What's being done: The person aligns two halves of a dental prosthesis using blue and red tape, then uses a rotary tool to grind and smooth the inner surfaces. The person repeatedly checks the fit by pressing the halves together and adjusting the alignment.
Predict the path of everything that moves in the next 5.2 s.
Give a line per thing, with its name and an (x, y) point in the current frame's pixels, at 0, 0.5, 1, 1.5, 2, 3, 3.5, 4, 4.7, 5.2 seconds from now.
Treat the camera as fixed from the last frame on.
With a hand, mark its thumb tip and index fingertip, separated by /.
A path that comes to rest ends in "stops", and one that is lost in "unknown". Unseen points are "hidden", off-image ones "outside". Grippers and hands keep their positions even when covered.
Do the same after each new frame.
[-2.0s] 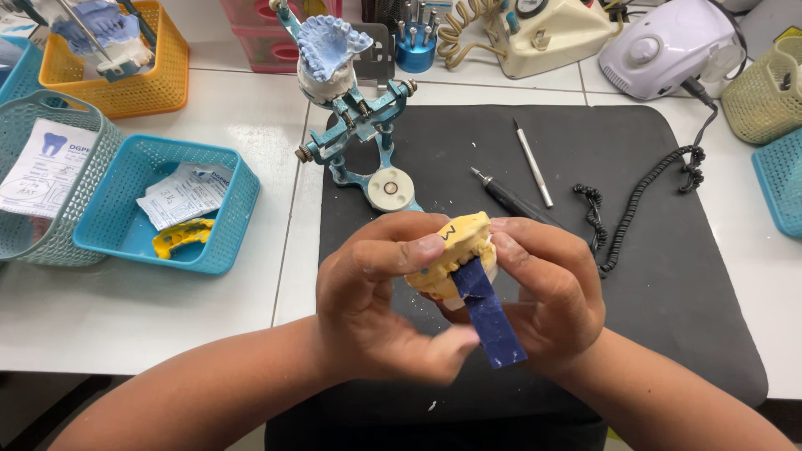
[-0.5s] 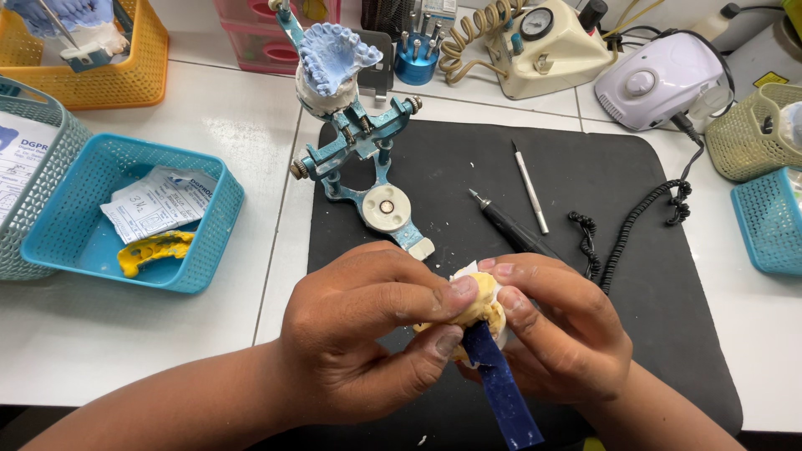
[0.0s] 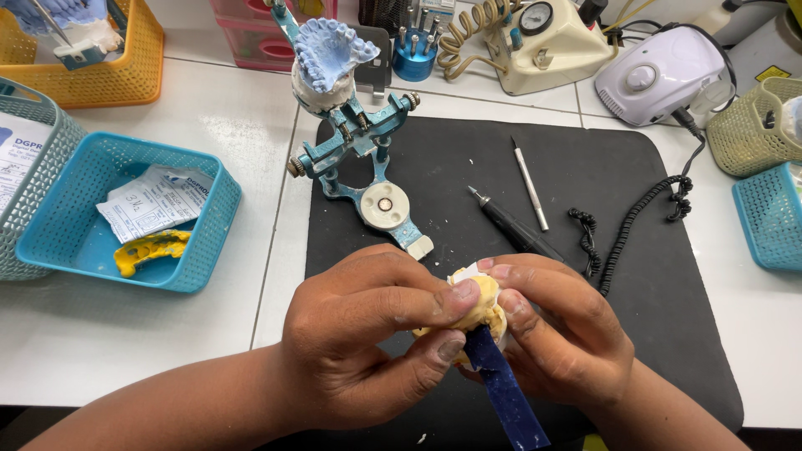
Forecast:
small yellow dental cast: (476, 301) (489, 292) (496, 297) (495, 297) (484, 307) (466, 320) (473, 308) (463, 288) (469, 281) (474, 283)
yellow dental cast with white base: (464, 343) (473, 330) (480, 333) (463, 341) (443, 353) (433, 350) (432, 329) (436, 302) (439, 287) (441, 290)
blue articulating paper strip: (504, 386) (516, 377) (519, 381) (513, 380) (486, 391) (469, 386) (461, 357) (463, 347) (443, 333) (450, 341)
left hand: (458, 339)/(470, 299) (473, 355)/(487, 277) (473, 367)/(492, 287) (493, 412)/(497, 284) (498, 389)/(495, 277) (479, 381)/(495, 279) (452, 346)/(490, 274) (448, 336)/(462, 269) (443, 317)/(453, 254) (446, 324)/(453, 257)
right hand: (454, 337)/(500, 298) (464, 332)/(515, 287) (467, 331)/(525, 294) (466, 325)/(522, 293) (466, 351)/(516, 301) (481, 357)/(496, 299) (507, 298)/(508, 294) (498, 300)/(473, 282) (501, 312)/(483, 280) (504, 316)/(486, 283)

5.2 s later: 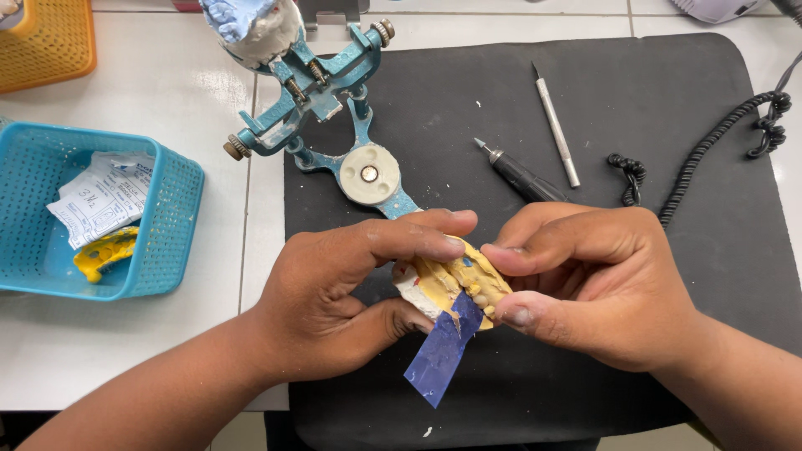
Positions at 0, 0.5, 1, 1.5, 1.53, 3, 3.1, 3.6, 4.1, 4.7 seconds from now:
small yellow dental cast: (476, 274) (483, 289) (479, 296) (480, 299) (480, 299) (500, 210) (501, 213) (468, 250) (457, 260) (440, 225)
yellow dental cast with white base: (431, 291) (437, 313) (434, 315) (434, 321) (434, 321) (470, 296) (469, 295) (461, 272) stops
blue articulating paper strip: (445, 348) (452, 374) (445, 379) (454, 381) (454, 382) (485, 315) (480, 304) stops
left hand: (440, 329)/(446, 249) (444, 341)/(458, 268) (441, 333)/(462, 258) (450, 327)/(462, 268) (450, 326)/(462, 269) (447, 335)/(452, 320) (455, 335)/(461, 311) (463, 283)/(460, 226) (451, 290)/(453, 242) (437, 247)/(434, 218)
right hand: (515, 310)/(495, 269) (518, 324)/(503, 285) (516, 335)/(501, 295) (517, 335)/(500, 288) (516, 337)/(501, 290) (546, 179)/(503, 184) (546, 179)/(502, 187) (518, 209)/(488, 220) (488, 267)/(486, 242) (526, 174)/(539, 144)

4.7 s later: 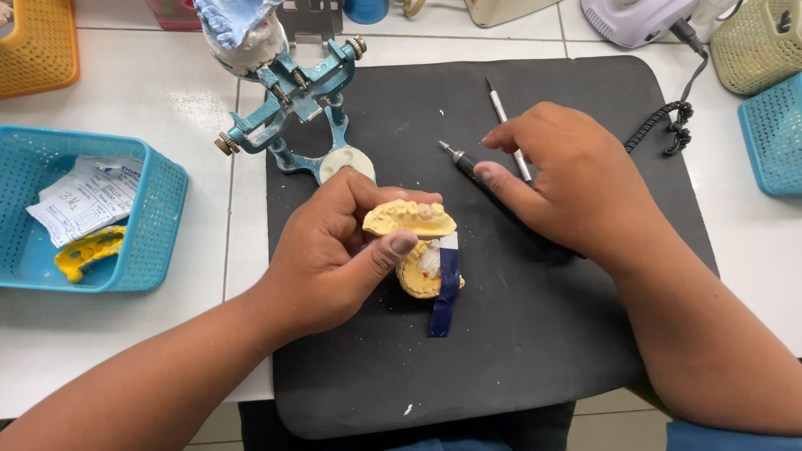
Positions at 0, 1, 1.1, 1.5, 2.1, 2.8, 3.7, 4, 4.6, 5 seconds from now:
small yellow dental cast: (410, 219) (405, 255) (407, 260) (409, 262) (416, 273) stops
black rotary handpiece: (491, 185) (488, 241) (481, 247) (479, 250) (474, 258) (467, 267) stops
left hand: (407, 238)/(405, 214) (407, 262)/(433, 225) (409, 268)/(436, 235) (410, 272)/(442, 228) (416, 284)/(447, 235) (416, 288)/(447, 243) stops
right hand: (483, 178)/(493, 153) (425, 290)/(499, 237) (422, 295)/(501, 247) (417, 296)/(503, 254) (413, 308)/(502, 257) (410, 320)/(499, 266) (412, 317)/(500, 267) stops

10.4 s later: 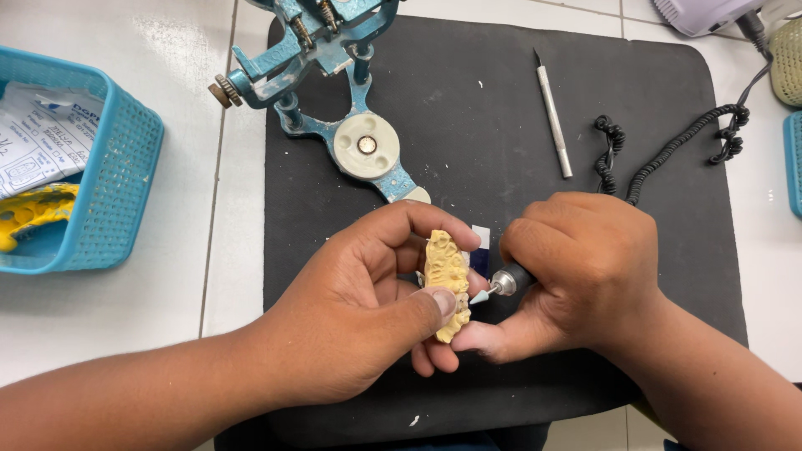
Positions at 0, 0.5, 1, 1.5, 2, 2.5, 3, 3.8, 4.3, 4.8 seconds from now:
black rotary handpiece: (516, 277) (505, 277) (501, 277) (504, 280) (498, 277) (496, 281) stops
right hand: (441, 336)/(527, 268) (429, 338)/(531, 276) (431, 340)/(529, 276) (432, 330)/(526, 276) (427, 331)/(521, 276) (427, 337)/(521, 277) (428, 342)/(519, 278) (426, 341)/(520, 281) (425, 340)/(519, 284) (425, 337)/(516, 278)

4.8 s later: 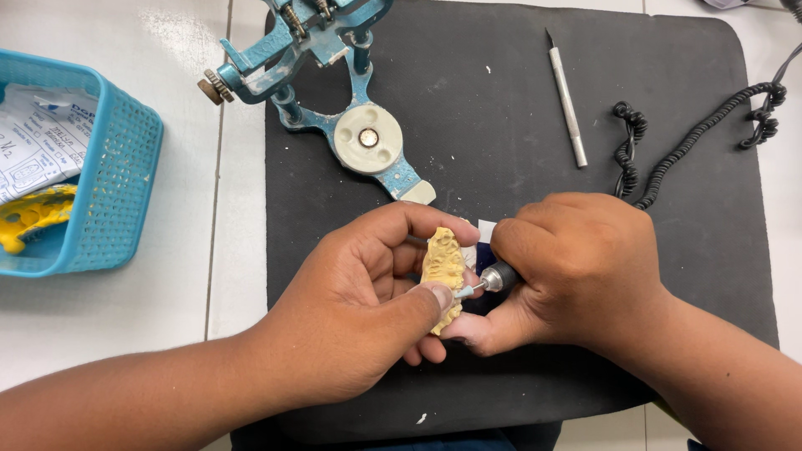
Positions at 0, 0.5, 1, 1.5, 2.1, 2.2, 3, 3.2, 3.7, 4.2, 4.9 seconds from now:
black rotary handpiece: (504, 274) (505, 273) (521, 270) (507, 276) (505, 273) (504, 271) (504, 272) (503, 272) (502, 268) (504, 271) (509, 271)
left hand: (446, 291)/(471, 241) (445, 290)/(471, 241) (454, 296)/(488, 232) (448, 301)/(476, 235) (448, 297)/(474, 236) (449, 297)/(475, 236) (445, 296)/(472, 236) (448, 297)/(472, 235) (444, 293)/(469, 232) (443, 290)/(470, 231) (445, 288)/(477, 227)

